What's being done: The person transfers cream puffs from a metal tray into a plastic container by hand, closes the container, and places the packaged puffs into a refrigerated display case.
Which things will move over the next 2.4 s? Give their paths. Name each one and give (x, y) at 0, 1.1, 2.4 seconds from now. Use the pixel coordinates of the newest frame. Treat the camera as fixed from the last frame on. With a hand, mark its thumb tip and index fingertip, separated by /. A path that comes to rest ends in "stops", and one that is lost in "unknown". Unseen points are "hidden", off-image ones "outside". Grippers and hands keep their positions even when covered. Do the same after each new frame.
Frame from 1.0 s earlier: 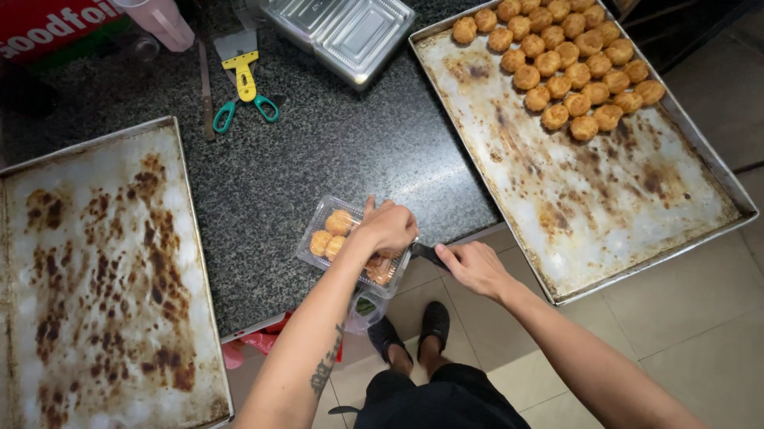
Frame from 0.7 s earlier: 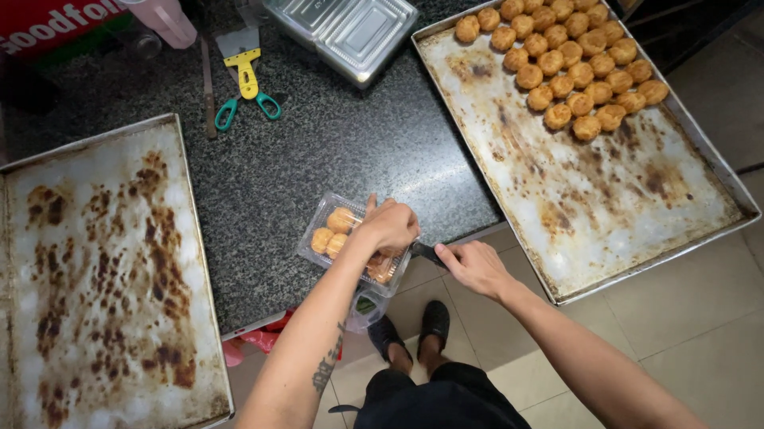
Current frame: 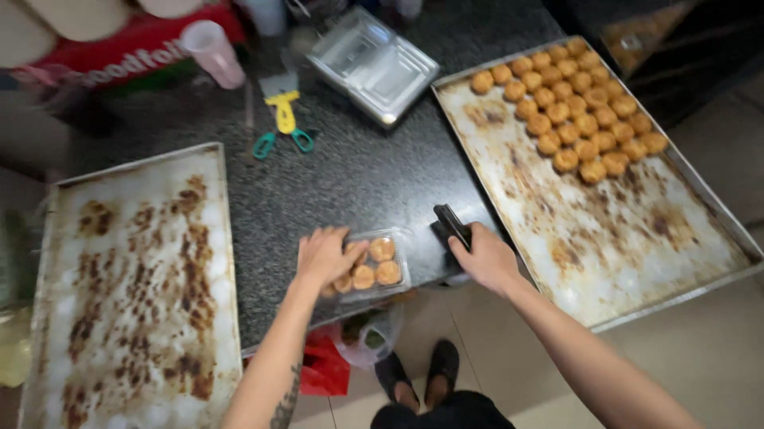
clear plastic container of cream puffs: (362, 266) (260, 392) outside
black-handled tongs: (455, 229) (430, 302) hidden
left hand: (368, 247)/(351, 229) outside/(176, 411) outside
right hand: (451, 240)/(465, 238) (272, 377)/(263, 359) outside

